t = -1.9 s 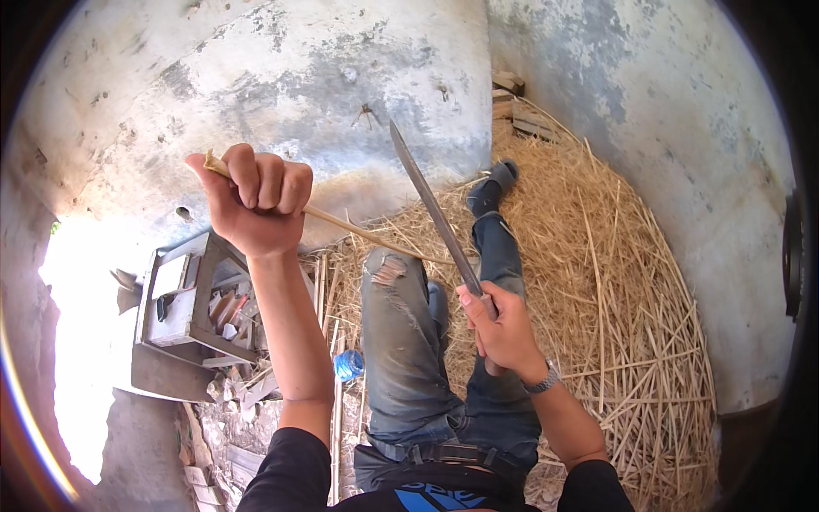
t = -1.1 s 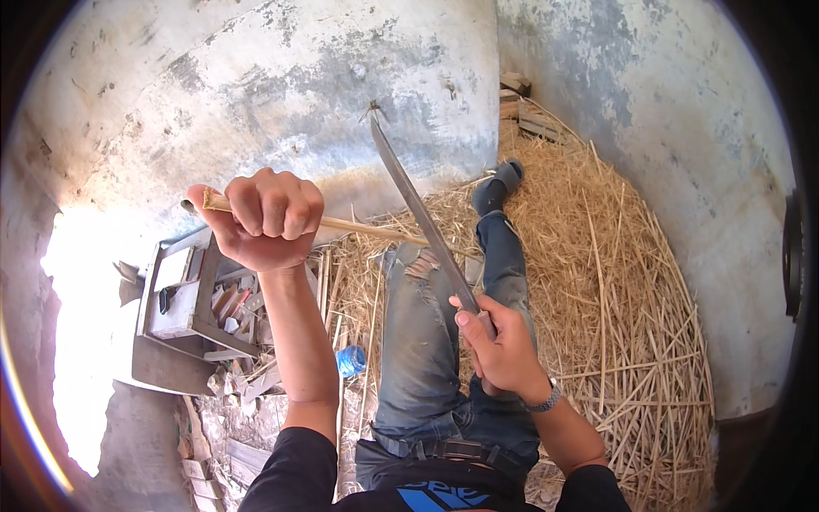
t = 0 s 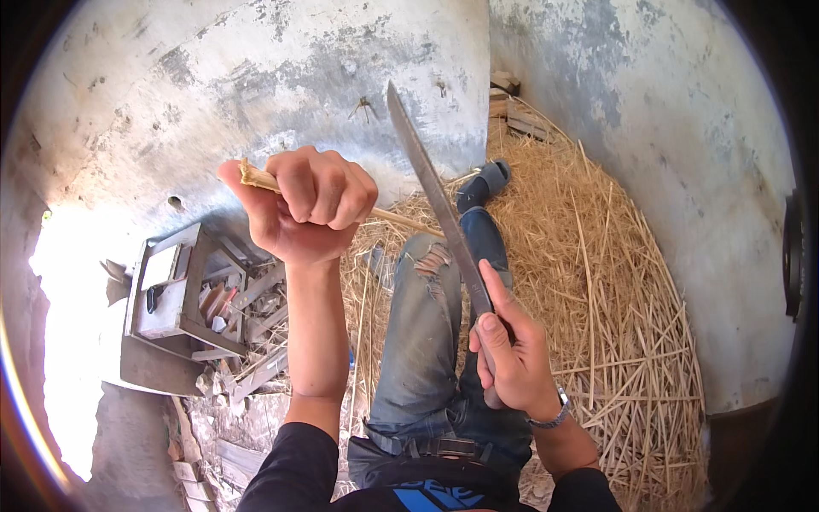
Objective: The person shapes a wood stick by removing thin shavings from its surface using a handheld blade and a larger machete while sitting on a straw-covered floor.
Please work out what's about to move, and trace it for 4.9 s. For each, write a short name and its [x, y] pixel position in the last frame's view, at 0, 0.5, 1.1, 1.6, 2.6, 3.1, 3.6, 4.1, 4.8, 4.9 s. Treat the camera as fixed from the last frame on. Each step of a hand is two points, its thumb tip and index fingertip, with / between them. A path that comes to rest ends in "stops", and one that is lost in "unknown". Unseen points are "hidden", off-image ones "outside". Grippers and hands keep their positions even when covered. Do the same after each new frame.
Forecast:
thin pale wooden stick: [381, 214] [394, 219] [383, 221] [373, 218] [383, 217] [387, 214] [390, 211] [400, 234] [377, 230] [385, 224]
long steel machete: [454, 237] [496, 272] [618, 192] [523, 245] [599, 194] [559, 217] [483, 279] [470, 270] [534, 236] [548, 216]
left hand: [209, 169]/[288, 212] [209, 186]/[293, 225] [216, 188]/[294, 224] [204, 198]/[289, 221] [219, 197]/[299, 223] [221, 192]/[302, 218] [216, 199]/[302, 218] [242, 268]/[328, 263] [224, 266]/[307, 263] [227, 252]/[311, 254]
right hand: [484, 319]/[482, 270] [536, 353]/[538, 297] [584, 339]/[600, 278] [557, 340]/[561, 283] [571, 349]/[574, 292] [556, 344]/[556, 298] [517, 358]/[519, 319] [545, 363]/[537, 306] [561, 341]/[560, 284] [569, 343]/[576, 280]

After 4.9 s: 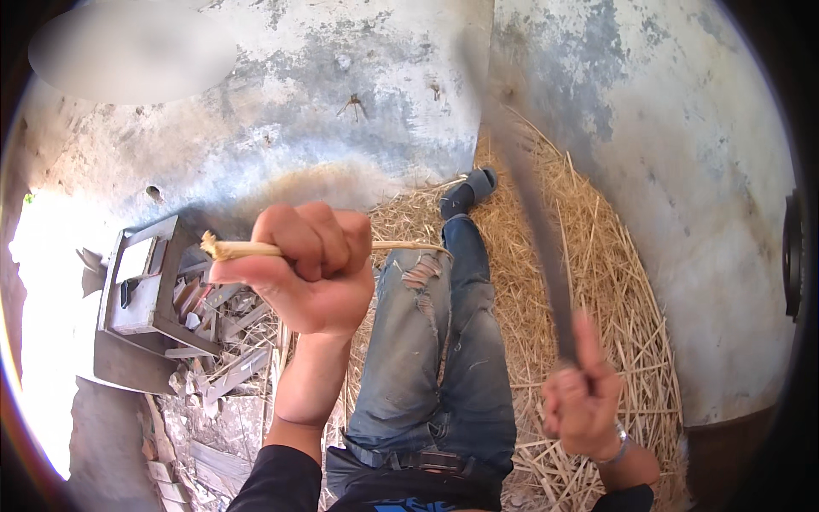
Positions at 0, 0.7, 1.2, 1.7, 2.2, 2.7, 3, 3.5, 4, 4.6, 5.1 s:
thin pale wooden stick: [377, 244] [376, 245] [377, 242] [383, 241] [373, 240] [363, 247] [360, 247] [362, 250] [357, 254] [347, 260] [344, 258]
long steel machete: [543, 237] [510, 269] [467, 270] [441, 292] [454, 242] [445, 278] [408, 262] [427, 253] [440, 261] [404, 244] [372, 248]
left hand: [197, 273]/[292, 273] [196, 263]/[288, 270] [188, 273]/[289, 266] [195, 248]/[292, 261] [190, 260]/[285, 268] [173, 268]/[266, 271] [172, 269]/[266, 275] [172, 284]/[263, 281] [168, 304]/[261, 296] [164, 306]/[256, 299] [158, 299]/[253, 296]
right hand: [559, 366]/[568, 303] [554, 366]/[553, 309] [528, 377]/[528, 315] [516, 370]/[513, 311] [501, 361]/[498, 306] [484, 360]/[478, 321] [460, 368]/[456, 327] [456, 346]/[457, 309] [447, 327]/[450, 290] [434, 324]/[429, 278] [427, 342]/[425, 291]

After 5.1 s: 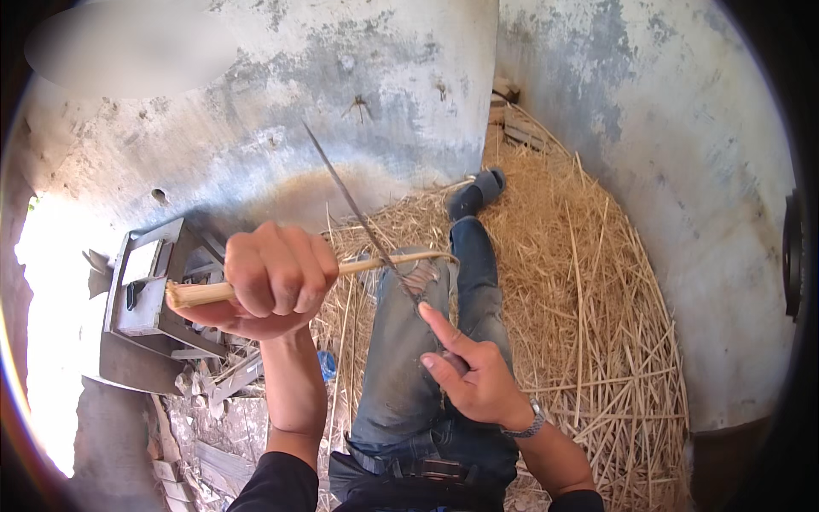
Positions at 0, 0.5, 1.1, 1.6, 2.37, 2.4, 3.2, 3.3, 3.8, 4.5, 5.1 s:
thin pale wooden stick: [347, 268] [344, 268] [342, 268] [344, 268] [333, 285] [331, 283] [336, 248] [343, 252] [362, 258] [357, 278] [342, 270]
long steel machete: [381, 252] [413, 258] [381, 261] [367, 256] [421, 266] [400, 270] [458, 243] [430, 257] [570, 207] [456, 278] [433, 266]
left hand: [153, 310]/[253, 305] [153, 310]/[249, 302] [150, 309]/[248, 305] [148, 315]/[246, 306] [154, 339]/[245, 333] [154, 337]/[244, 331] [202, 260]/[270, 275] [208, 265]/[276, 278] [241, 268]/[315, 258] [241, 311]/[308, 295] [215, 315]/[287, 301]
right hand: [436, 352]/[436, 298] [444, 337]/[441, 282] [432, 362]/[430, 305] [431, 366]/[425, 309] [454, 341]/[450, 299] [444, 355]/[439, 307] [458, 358]/[461, 321] [452, 366]/[451, 333] [511, 368]/[546, 295] [495, 372]/[497, 313] [482, 363]/[478, 304]

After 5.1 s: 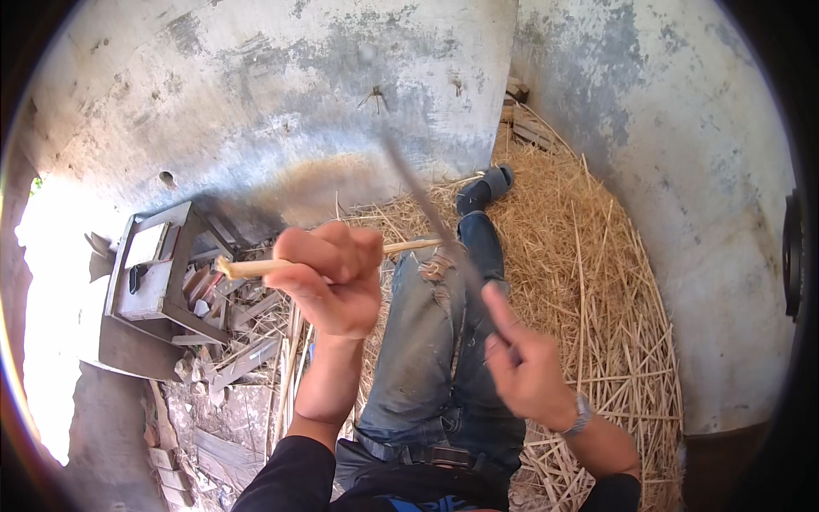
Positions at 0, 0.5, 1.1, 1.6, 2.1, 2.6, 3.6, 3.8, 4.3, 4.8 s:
thin pale wooden stick: [389, 248] [393, 250] [378, 249] [367, 245] [432, 235] [401, 282] [398, 211] [403, 214] [388, 248] [351, 269]
long steel machete: [457, 253] [509, 207] [555, 213] [465, 268] [489, 239] [474, 263] [553, 239] [550, 235] [541, 246] [481, 262]
left hand: [260, 289]/[328, 278] [253, 292]/[324, 276] [237, 293]/[309, 277] [226, 285]/[299, 275] [281, 267]/[359, 268] [260, 374]/[335, 351] [222, 110]/[302, 179] [246, 116]/[321, 182] [199, 223]/[287, 253] [191, 294]/[275, 296]
right hand: [500, 347]/[498, 290] [515, 349]/[520, 297] [519, 355]/[529, 298] [502, 348]/[497, 300] [504, 306]/[495, 289] [497, 303]/[494, 270] [558, 280]/[564, 244] [557, 281]/[559, 248] [545, 293]/[552, 257] [485, 327]/[496, 284]

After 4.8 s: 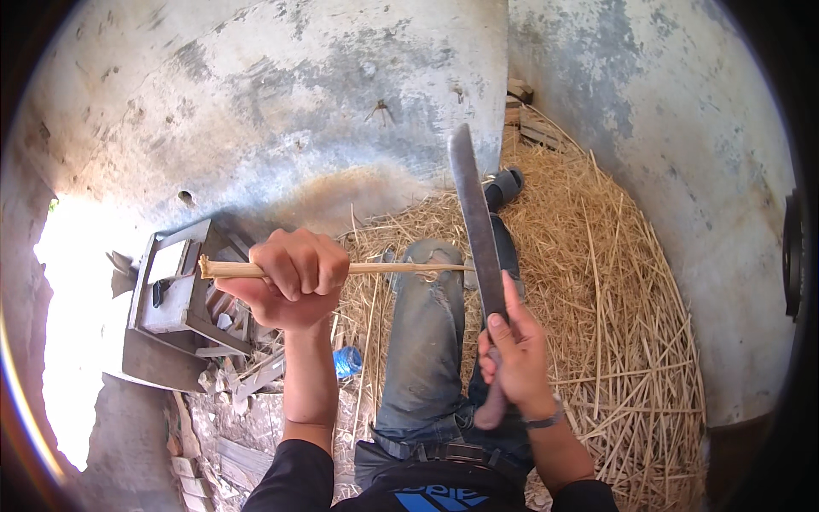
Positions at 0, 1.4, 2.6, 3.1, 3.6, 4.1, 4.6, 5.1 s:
thin pale wooden stick: [357, 268] [366, 268] [365, 259] [401, 242] [383, 248] [385, 241] [390, 241] [377, 237]
long steel machete: [485, 260] [492, 278] [510, 251] [474, 256] [442, 269] [523, 224] [494, 241] [470, 259]
left hand: [216, 291]/[291, 294] [218, 314]/[293, 293] [219, 273]/[294, 281] [248, 243]/[327, 258] [241, 251]/[315, 265] [258, 225]/[328, 246] [256, 222]/[320, 249] [253, 214]/[314, 245]
right hand: [492, 321]/[502, 280] [467, 350]/[477, 312] [504, 309]/[517, 269] [514, 329]/[520, 278] [505, 334]/[510, 283] [520, 330]/[529, 277] [525, 337]/[521, 288] [526, 344]/[520, 287]

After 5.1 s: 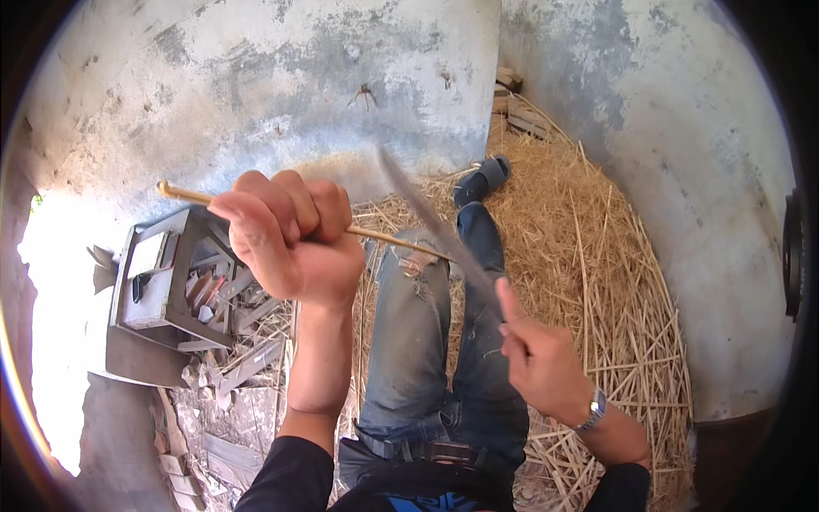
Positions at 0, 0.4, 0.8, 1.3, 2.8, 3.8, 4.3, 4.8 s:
thin pale wooden stick: [356, 230] [370, 227] [364, 229] [374, 231] [376, 254] [308, 207] [298, 214] [372, 252]
long steel machete: [458, 252] [538, 200] [461, 270] [485, 237] [430, 279] [456, 274] [455, 273] [488, 228]
left hand: [213, 206]/[286, 239] [220, 198]/[287, 234] [215, 193]/[284, 229] [222, 192]/[292, 233] [204, 258]/[290, 271] [215, 205]/[305, 210] [236, 169]/[316, 258] [203, 203]/[292, 270]
right hand: [517, 344]/[512, 285] [532, 339]/[532, 283] [535, 348]/[532, 288] [538, 345]/[538, 288] [507, 370]/[501, 311] [499, 354]/[498, 304] [495, 355]/[496, 305] [508, 364]/[514, 308]

